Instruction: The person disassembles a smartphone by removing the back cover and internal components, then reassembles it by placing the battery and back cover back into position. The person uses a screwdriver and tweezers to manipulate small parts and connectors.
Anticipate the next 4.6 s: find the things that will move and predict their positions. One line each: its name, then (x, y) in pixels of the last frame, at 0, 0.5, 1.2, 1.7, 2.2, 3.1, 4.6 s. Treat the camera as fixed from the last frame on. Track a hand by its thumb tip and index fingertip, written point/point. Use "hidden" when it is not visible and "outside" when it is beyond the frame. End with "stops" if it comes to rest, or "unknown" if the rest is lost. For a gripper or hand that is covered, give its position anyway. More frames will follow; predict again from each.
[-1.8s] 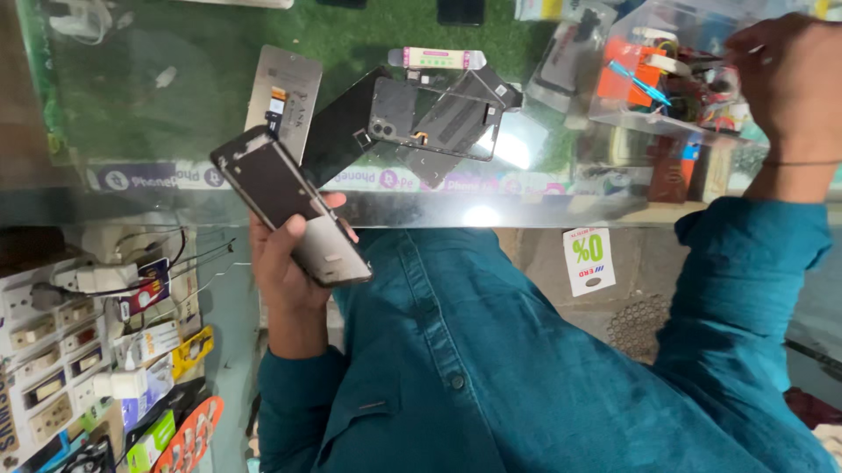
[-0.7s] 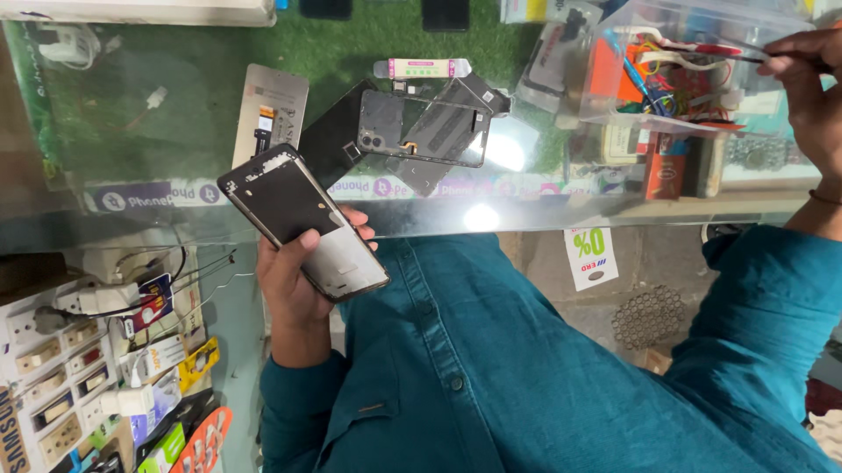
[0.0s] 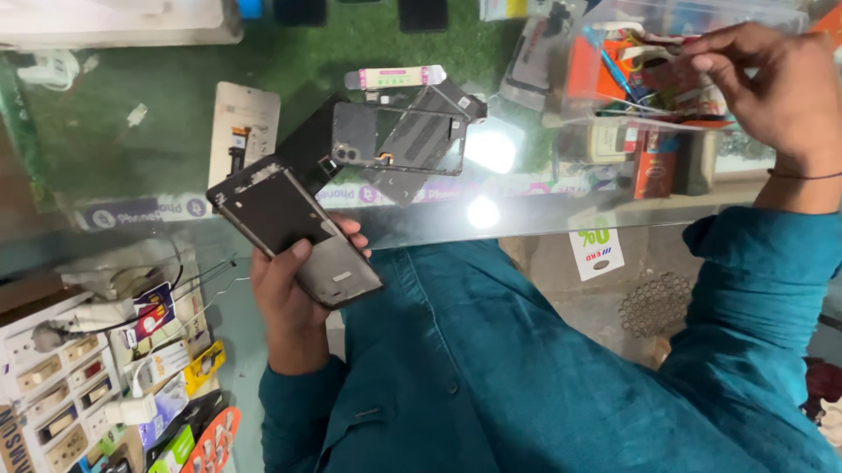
black and silver phone chassis: (295, 231) (316, 216) (314, 225) (310, 229) (341, 205) (342, 186) (305, 259)
straight metal tweezers: (684, 60) (720, 65) (772, 72) (705, 63) (686, 65) (652, 69) (652, 69)
left hand: (303, 244)/(319, 208) (326, 229)/(338, 194) (322, 238)/(335, 203) (319, 242)/(331, 207) (353, 217)/(358, 187) (355, 204)/(358, 189) (291, 268)/(335, 228)
right hand: (697, 61)/(694, 56) (688, 100)/(688, 76) (785, 40)/(773, 47) (737, 56)/(739, 58) (640, 125)/(638, 80) (698, 113)/(685, 93) unknown

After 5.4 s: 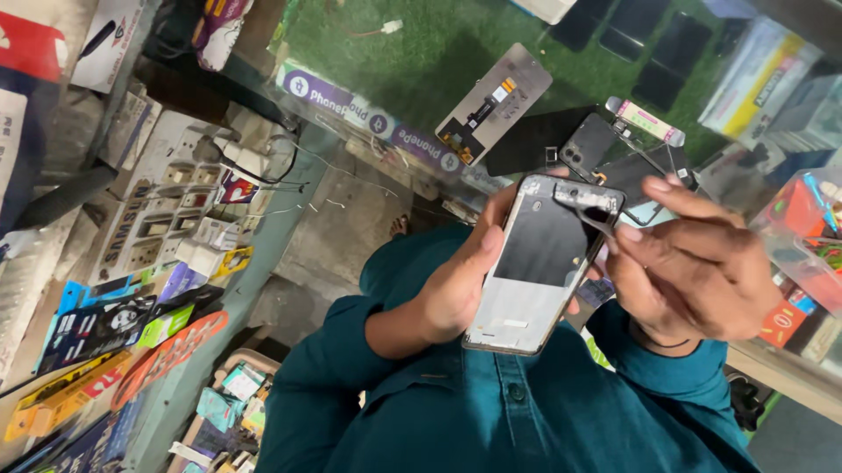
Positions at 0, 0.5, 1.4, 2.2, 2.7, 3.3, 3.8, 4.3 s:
black and silver phone chassis: (542, 263) (572, 277) (594, 291) (601, 303) (607, 307) (602, 309) (597, 305) (612, 315)
curved metal tweezers: (599, 225) (627, 237) (668, 259) (685, 268) (701, 279) (714, 281) (731, 279) (712, 278)
left hand: (492, 225)/(546, 184) (526, 245)/(578, 186) (565, 265)/(605, 209) (566, 276)/(608, 214) (572, 281)/(614, 219) (572, 283)/(610, 220) (571, 286)/(609, 220) (587, 294)/(625, 228)
right hand: (611, 232)/(635, 229) (628, 251)/(663, 242) (673, 261)/(702, 259) (689, 261)/(722, 264) (712, 281)/(739, 281) (726, 278)/(746, 278) (742, 277)/(757, 272) (723, 284)/(746, 272)

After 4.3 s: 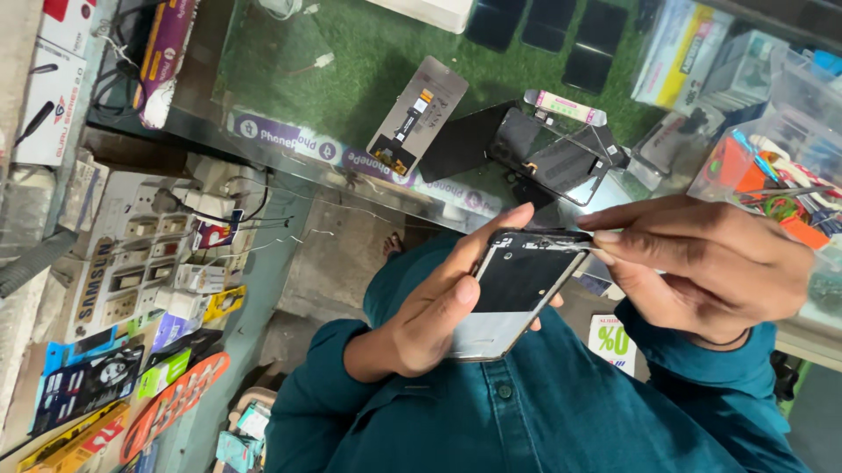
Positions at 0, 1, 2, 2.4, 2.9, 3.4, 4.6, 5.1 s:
black and silver phone chassis: (510, 293) (517, 292) (512, 274) (515, 264) (515, 263) (520, 261) (523, 288) (519, 289)
curved metal tweezers: (589, 243) (694, 195) (633, 290) (610, 280) (593, 298) (582, 309) (669, 271) (645, 277)
left hand: (470, 276)/(522, 210) (468, 263)/(524, 200) (467, 250)/(513, 182) (490, 262)/(518, 188) (490, 270)/(509, 199) (492, 269)/(513, 197) (472, 261)/(524, 198) (472, 267)/(522, 201)
right hand: (601, 247)/(614, 232) (705, 224)/(703, 214) (615, 255)/(630, 255) (586, 277)/(601, 262) (576, 280)/(593, 264) (573, 284)/(589, 267) (679, 285)/(684, 263) (631, 265)/(642, 260)

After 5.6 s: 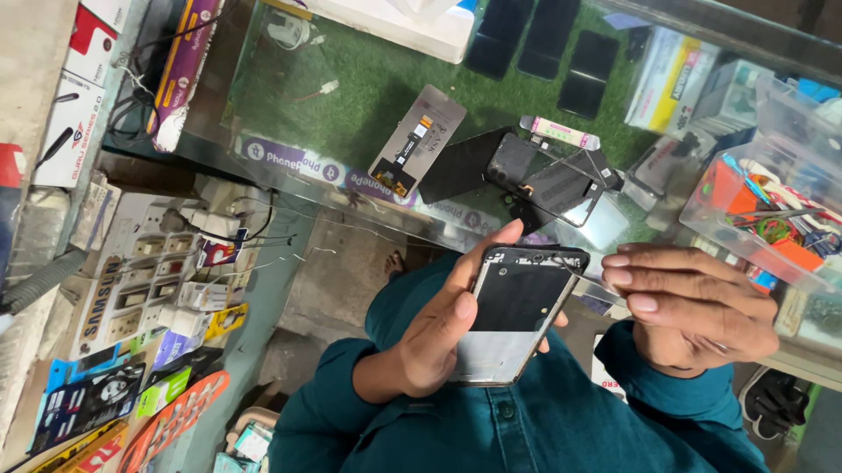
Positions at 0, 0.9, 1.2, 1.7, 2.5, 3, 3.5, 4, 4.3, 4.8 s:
black and silver phone chassis: (513, 313) (524, 321) (522, 320) (516, 318) (515, 332) (527, 350) (512, 328) (486, 302) (469, 275) (460, 263)
curved metal tweezers: (629, 300) (628, 283) (627, 285) (605, 294) (611, 296) (593, 292) (668, 276) (613, 286) (583, 232) (541, 237)
left hand: (467, 291)/(516, 225) (485, 292)/(541, 238) (485, 288)/(540, 236) (480, 282)/(536, 231) (485, 293)/(539, 248) (491, 303)/(549, 263) (477, 292)/(533, 240) (449, 266)/(494, 212) (429, 242)/(470, 190) (425, 236)/(456, 182)
right hand: (632, 289)/(639, 289) (629, 282)/(627, 279) (630, 280)/(630, 277) (611, 304)/(608, 286) (660, 329)/(632, 308) (661, 310)/(637, 289) (665, 306)/(673, 286) (587, 260)/(595, 253) (547, 226)/(553, 213) (502, 214)/(515, 208)

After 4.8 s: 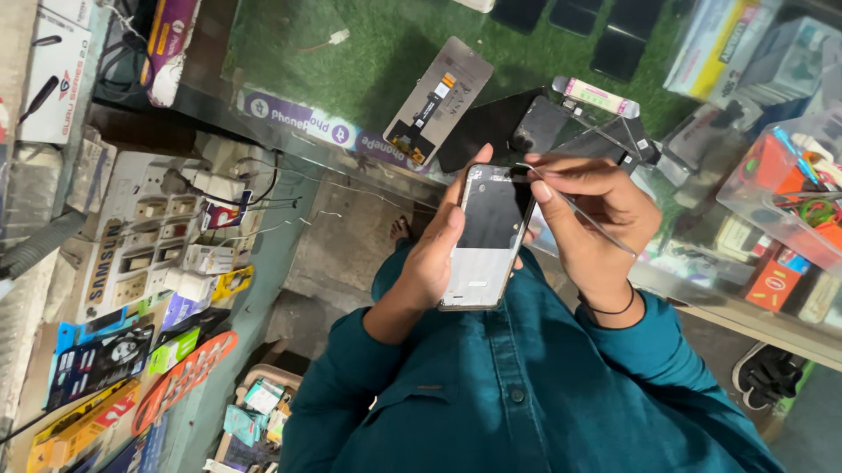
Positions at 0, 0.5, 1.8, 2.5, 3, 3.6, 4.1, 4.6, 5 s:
black and silver phone chassis: (485, 238) (480, 233) (472, 230) (466, 227) (441, 268) (432, 284) stops
curved metal tweezers: (579, 213) (573, 179) (545, 157) (534, 159) (496, 233) (488, 264) (473, 266) (475, 267) (480, 268)
left hand: (450, 207)/(484, 148) (454, 207)/(474, 151) (445, 198)/(462, 149) (434, 196)/(457, 146) (417, 220)/(459, 186) (401, 242)/(445, 201) (407, 242)/(444, 205) (408, 246)/(438, 206) (404, 248)/(440, 204)
right hand: (537, 186)/(552, 180) (519, 174)/(533, 167) (500, 162)/(511, 159) (496, 162)/(503, 155) (481, 216)/(481, 212) (480, 249)/(462, 230) (483, 248)/(454, 227) (481, 254)/(454, 229) (473, 244)/(458, 227)

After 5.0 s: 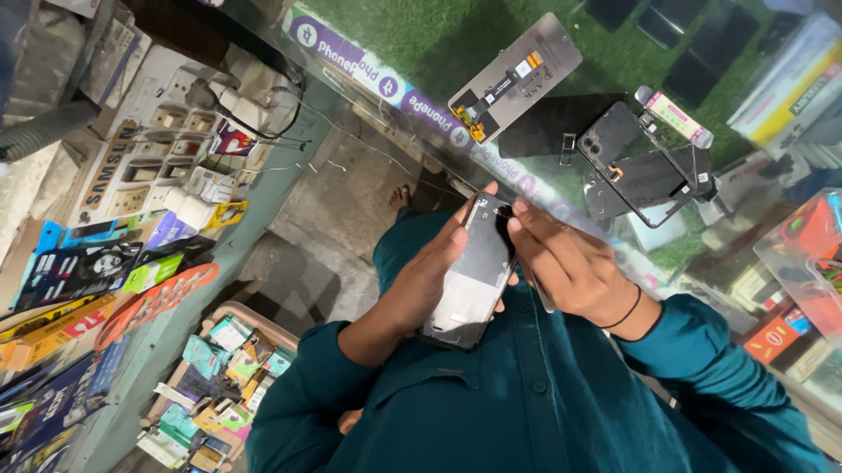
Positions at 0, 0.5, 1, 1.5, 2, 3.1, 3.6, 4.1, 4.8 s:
curved metal tweezers: (529, 264) (529, 264) (520, 263) (521, 263) (523, 262) (534, 254) (601, 246) (564, 266) (573, 256)
left hand: (458, 227)/(493, 189) (459, 226)/(493, 188) (463, 227)/(494, 189) (462, 228)/(492, 191) (463, 229)/(494, 191) (461, 230)/(491, 196) (459, 238)/(504, 189) (459, 245)/(501, 197) (458, 248)/(501, 198)
right hand: (525, 238)/(518, 218) (523, 232)/(517, 216) (514, 245)/(507, 214) (514, 240)/(507, 216) (508, 229)/(508, 215) (500, 222)/(503, 212) (551, 211)/(558, 205) (535, 243)/(556, 239) (544, 252)/(557, 239)

